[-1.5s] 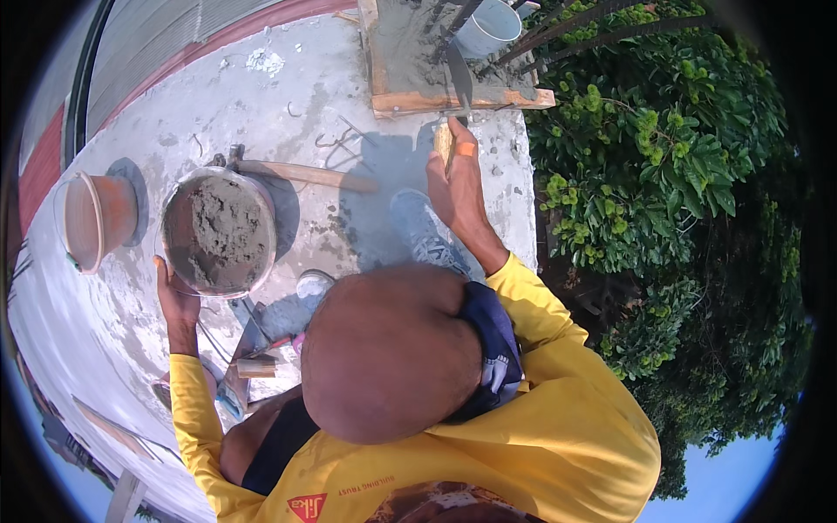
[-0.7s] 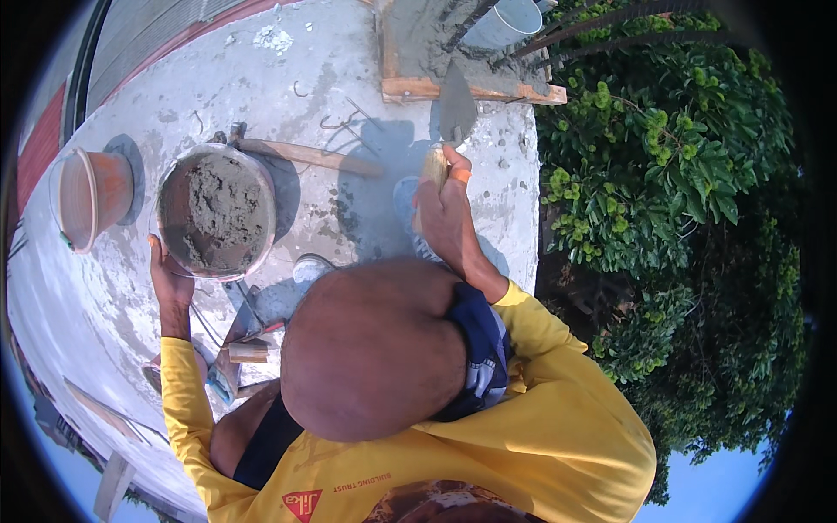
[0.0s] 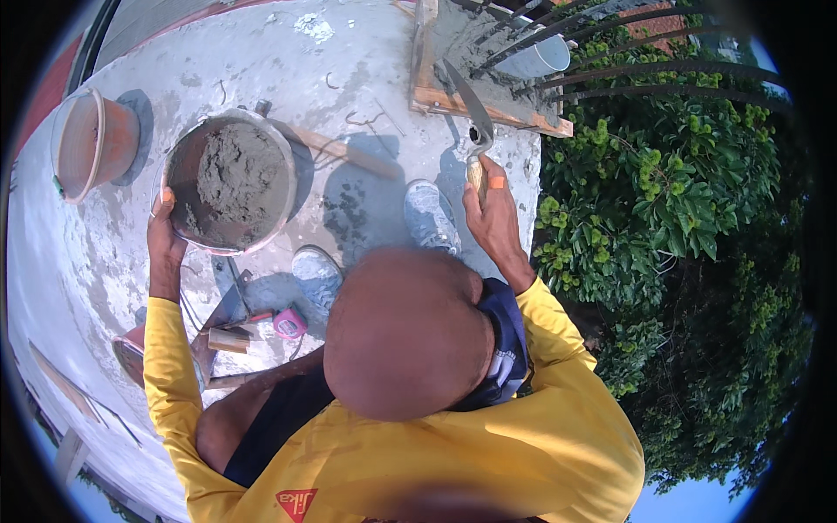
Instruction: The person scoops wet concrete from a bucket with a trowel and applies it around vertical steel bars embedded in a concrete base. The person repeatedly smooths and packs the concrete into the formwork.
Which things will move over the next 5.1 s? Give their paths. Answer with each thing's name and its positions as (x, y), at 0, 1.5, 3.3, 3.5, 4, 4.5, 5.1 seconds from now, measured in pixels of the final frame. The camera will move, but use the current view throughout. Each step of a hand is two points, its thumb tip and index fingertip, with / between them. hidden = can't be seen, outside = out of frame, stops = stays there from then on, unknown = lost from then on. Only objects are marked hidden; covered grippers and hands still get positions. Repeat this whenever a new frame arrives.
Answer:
steel trowel with wooden handle: (480, 135) (460, 71) (455, 65) (431, 84) (406, 43) (419, 32) (453, 60)
pink bucket of wet concrete: (230, 182) (176, 85) (250, 42) (255, 40) (257, 37) stops
left hand: (166, 191)/(177, 178) (101, 99)/(106, 97) outside outside stops
right hand: (469, 184)/(488, 156) (443, 114)/(460, 88) (422, 59)/(440, 71) (381, 73)/(391, 84) (364, 15)/(380, 38) (377, 26)/(395, 37) (421, 88)/(445, 80)

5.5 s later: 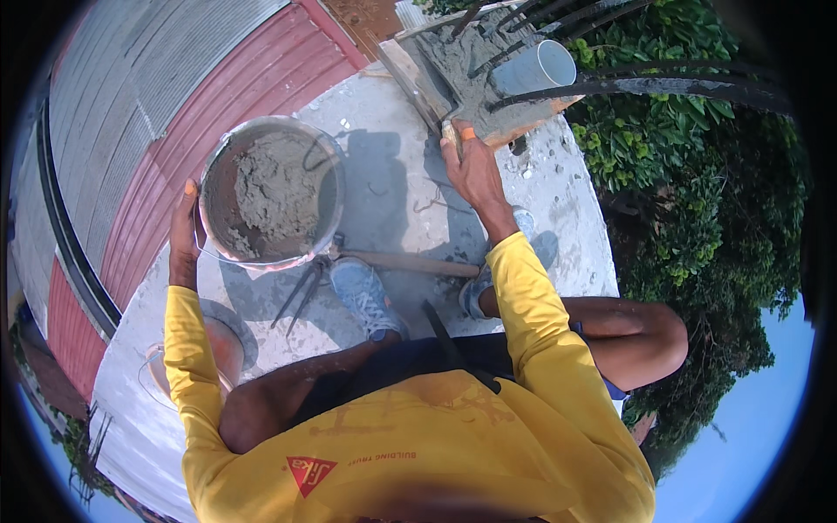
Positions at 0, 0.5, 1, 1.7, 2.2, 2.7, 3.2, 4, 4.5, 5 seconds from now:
steel trowel with wooden handle: (454, 105) (468, 109) (362, 193) (386, 192) (377, 231) (395, 207) (470, 141) (462, 63) (401, 130) (416, 53)
pink bucket of wet concrete: (272, 191) (273, 192) (296, 188) (307, 190) (312, 186) (297, 187) (297, 187) (288, 186) stops
left hand: (188, 182)/(210, 176) (198, 191)/(218, 182) (237, 166)/(248, 150) (259, 159)/(271, 141) (252, 163)/(266, 145) (223, 171)/(239, 155) (221, 173)/(238, 160) (215, 177)/(231, 162) (212, 178)/(228, 166) (208, 176)/(227, 164)
right hand: (451, 137)/(460, 118) (461, 145)/(472, 127) (391, 238)/(387, 205) (438, 230)/(427, 205) (417, 253)/(399, 230) (433, 247)/(414, 224) (487, 161)/(458, 154) (424, 60)/(420, 64) (402, 152)/(390, 160) (412, 57)/(393, 68)

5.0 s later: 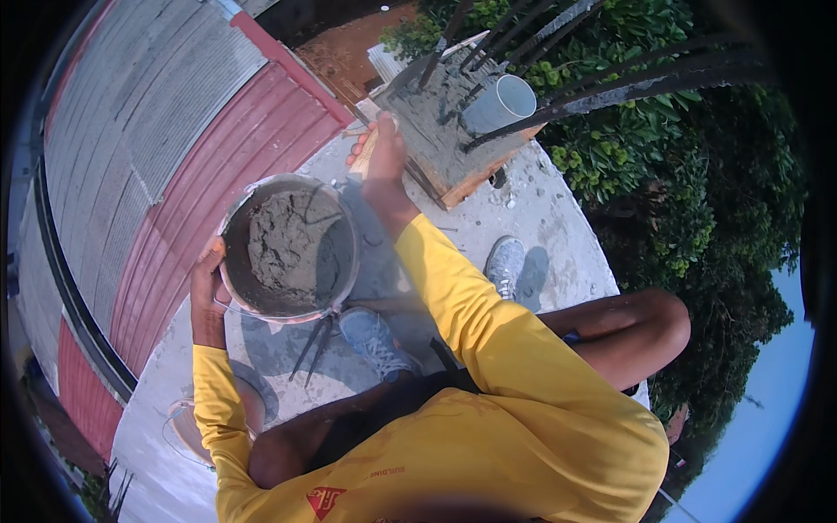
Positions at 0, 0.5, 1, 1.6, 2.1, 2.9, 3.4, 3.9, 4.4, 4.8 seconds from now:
steel trowel with wooden handle: (390, 110) (408, 99) (409, 106) (405, 110) (403, 105) (387, 110) (395, 197) (341, 265) (376, 286) (365, 300)
pink bucket of wet concrete: (289, 247) (288, 247) (276, 247) (290, 257) (290, 257) (290, 257) (290, 257) (286, 264) (317, 264) (314, 264)
left hand: (217, 242)/(232, 230) (215, 244)/(231, 230) (208, 243)/(222, 225) (237, 155)/(236, 139) (371, 78)/(376, 94) (371, 83)/(378, 97) (321, 111)/(326, 120) (245, 202)/(269, 203) (320, 198)/(330, 187) (300, 188)/(311, 184)
right hand: (387, 114)/(372, 127) (404, 105)/(386, 118) (411, 105)/(395, 117) (401, 109)/(391, 127) (407, 107)/(390, 122) (386, 111)/(369, 127) (402, 241)/(401, 230) (389, 287)/(359, 263) (421, 315)/(406, 294) (413, 317)/(394, 299)

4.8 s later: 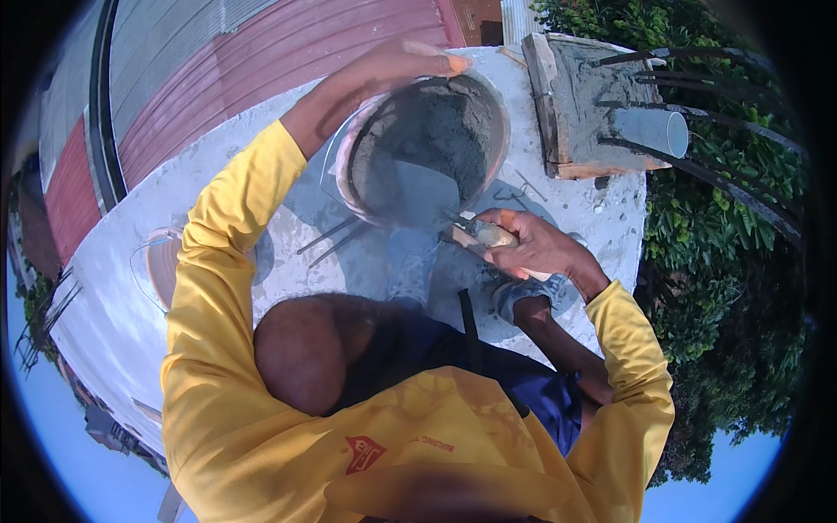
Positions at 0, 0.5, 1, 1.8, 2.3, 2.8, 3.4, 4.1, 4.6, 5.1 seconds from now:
steel trowel with wooden handle: (445, 213) (475, 212) (604, 160) (590, 91) (592, 88) (578, 94) (595, 77) (575, 96) (586, 94) (583, 87)
pink bucket of wet concrete: (422, 148) (388, 121) (408, 144) stops
left hand: (459, 66)/(460, 71) (383, 30)/(395, 51) (579, 15)/(566, 25) (575, 27)/(569, 40) (598, 24)/(596, 36) (587, 28)/(580, 38) (588, 34)/(582, 46) (587, 36)/(584, 51) stops
right hand: (487, 258)/(471, 229) (484, 274)/(478, 232) (595, 196)/(583, 166) (595, 113)/(574, 95) (606, 118)/(582, 103) (589, 119)/(572, 119) (601, 97)/(578, 100) (585, 117)/(561, 123) (588, 111)/(566, 112) (589, 108)/(571, 116)

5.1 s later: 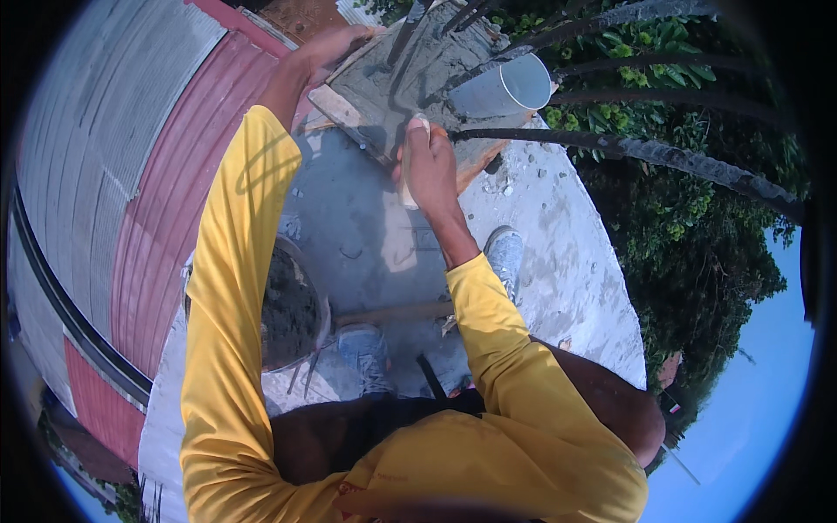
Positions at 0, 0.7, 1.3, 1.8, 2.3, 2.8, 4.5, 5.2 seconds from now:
steel trowel with wooden handle: (396, 101) (397, 81) (398, 92) (395, 122) (407, 105) (406, 103) (375, 98) (345, 101)
left hand: (373, 30)/(389, 38) (368, 27)/(382, 39) (368, 29)/(381, 38) (369, 29)/(385, 37) (372, 31)/(388, 39) (375, 29)/(389, 40) (354, 37)/(375, 48) (354, 33)/(376, 44)
right hand: (415, 121)/(407, 139) (414, 98)/(402, 119) (418, 103)/(405, 124) (405, 148)/(395, 167) (426, 124)/(404, 146) (424, 121)/(404, 140) (376, 110)/(358, 132) (350, 113)/(331, 131)

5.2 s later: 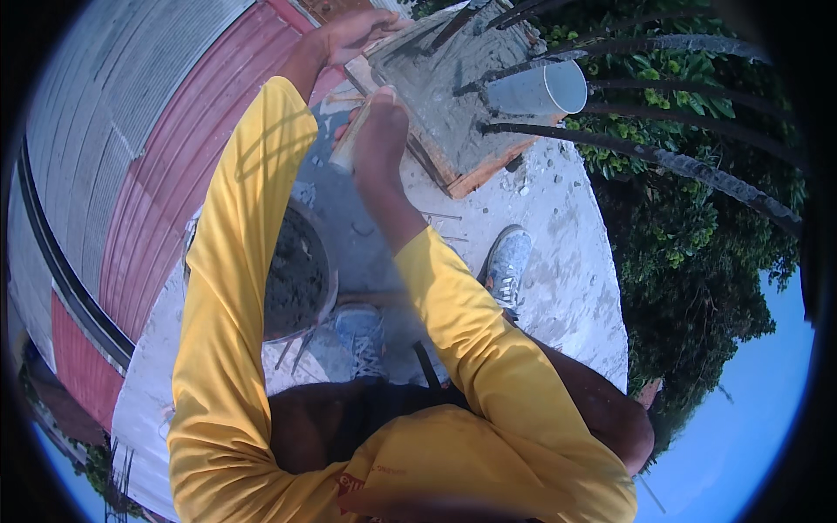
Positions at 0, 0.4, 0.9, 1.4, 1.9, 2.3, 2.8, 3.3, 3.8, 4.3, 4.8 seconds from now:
steel trowel with wooden handle: (382, 76) (391, 82) (441, 139) (435, 141) (452, 183) (470, 191) (482, 233) (536, 216) (481, 189) (522, 217) (547, 159)
left hand: (397, 14)/(415, 28) (391, 15)/(416, 27) (396, 8)/(422, 23) (399, 9)/(417, 23) (391, 12)/(403, 25) (389, 17)/(399, 29) (376, 11)/(376, 21) (191, 132)/(182, 101) (149, 294)/(126, 276) (178, 321)/(171, 312) (196, 343)/(206, 326)
right hand: (386, 88)/(362, 104) (392, 100)/(374, 116) (478, 153)/(467, 169) (473, 157)/(471, 176) (482, 214)/(476, 229) (494, 223)/(480, 236) (515, 262)/(524, 261) (563, 242)/(539, 256) (501, 213)/(469, 224) (557, 234)/(546, 236) (582, 163)/(579, 162)

